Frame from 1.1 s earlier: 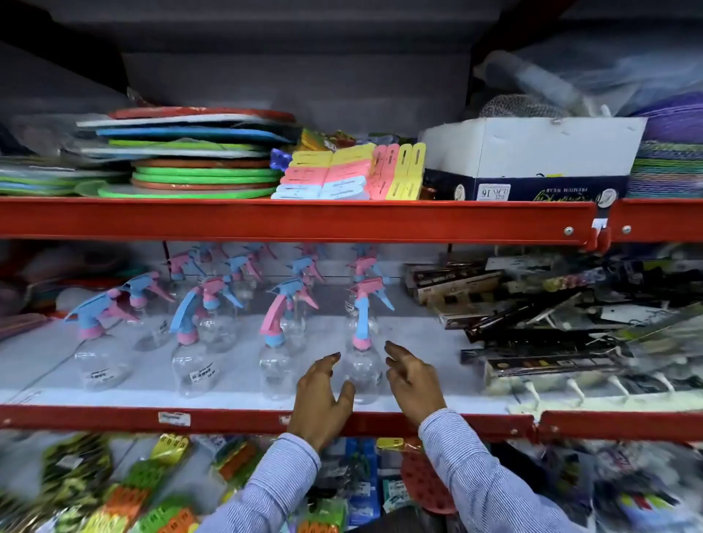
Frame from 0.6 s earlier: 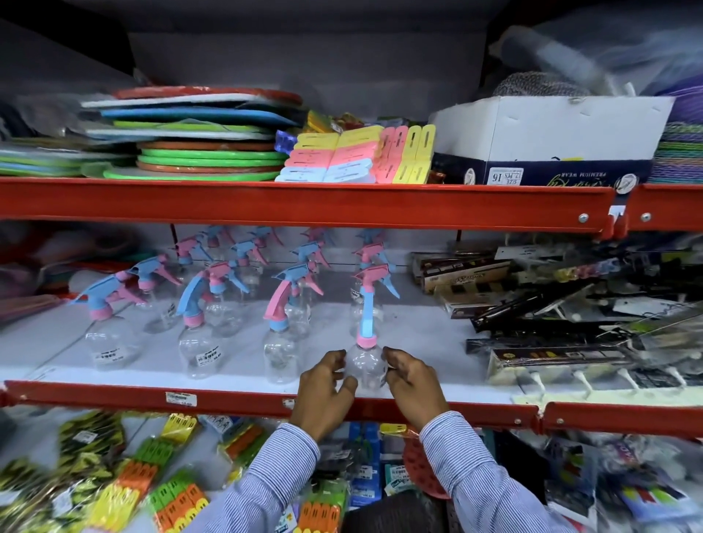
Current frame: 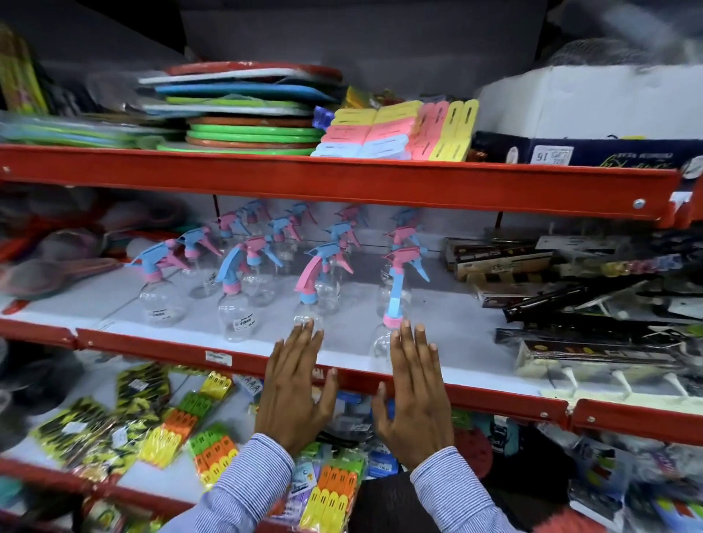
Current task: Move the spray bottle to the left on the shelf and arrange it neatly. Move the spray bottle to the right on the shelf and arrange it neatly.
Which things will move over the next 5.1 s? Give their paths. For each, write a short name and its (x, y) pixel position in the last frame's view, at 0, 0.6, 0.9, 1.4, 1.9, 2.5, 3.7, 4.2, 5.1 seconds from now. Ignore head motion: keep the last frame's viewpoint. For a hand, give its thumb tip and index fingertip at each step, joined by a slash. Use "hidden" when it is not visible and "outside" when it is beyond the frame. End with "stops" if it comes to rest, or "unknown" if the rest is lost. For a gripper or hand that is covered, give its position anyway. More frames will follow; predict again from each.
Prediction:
clear spray bottle with pink head and blue collar: (309, 306) (309, 306) (304, 309) (298, 320) stops
clear spray bottle with blue head and pink collar: (233, 298) (233, 298) (233, 298) (233, 298) (233, 298) (230, 299) (219, 309) stops
clear spray bottle with blue head and pink collar: (155, 286) (155, 286) (155, 286) (155, 286) (155, 286) (155, 286) (155, 286) (156, 287) (134, 299)
left hand: (332, 372)/(322, 330) (284, 346)/(272, 306) (294, 336)/(290, 308) (279, 343)/(285, 319) (222, 359)/(216, 320) (206, 322)/(214, 298) (123, 345)/(122, 307) (130, 317)/(131, 287) (98, 321)/(111, 296)
right hand: (384, 384)/(398, 334) (317, 347)/(335, 311) (319, 337)/(323, 311) (313, 351)/(320, 323) (256, 372)/(261, 329) (250, 327)/(265, 299) (153, 349)/(161, 312) (163, 314)/(181, 291) (137, 329)/(145, 310)

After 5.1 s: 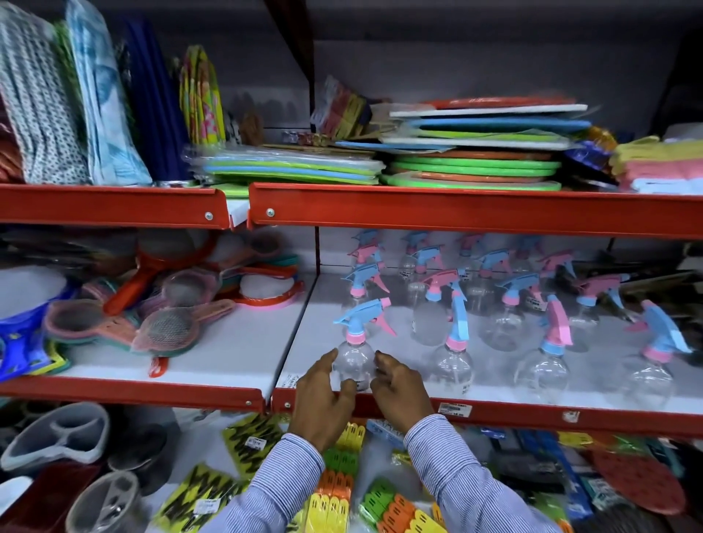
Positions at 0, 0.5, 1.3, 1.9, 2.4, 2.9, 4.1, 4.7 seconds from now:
left hand: (349, 377)/(347, 347) (346, 379)/(339, 344) (478, 398)/(450, 363) (456, 384)/(451, 351) (496, 388)/(496, 363) (576, 404)/(552, 370) (578, 396)/(555, 356) (693, 413)/(662, 377)
right hand: (375, 382)/(367, 359) (392, 387)/(391, 354) (479, 374)/(458, 352) (483, 384)/(473, 365) (565, 396)/(553, 381) (578, 384)/(553, 348) (619, 399)/(603, 377) (685, 372)/(652, 356)

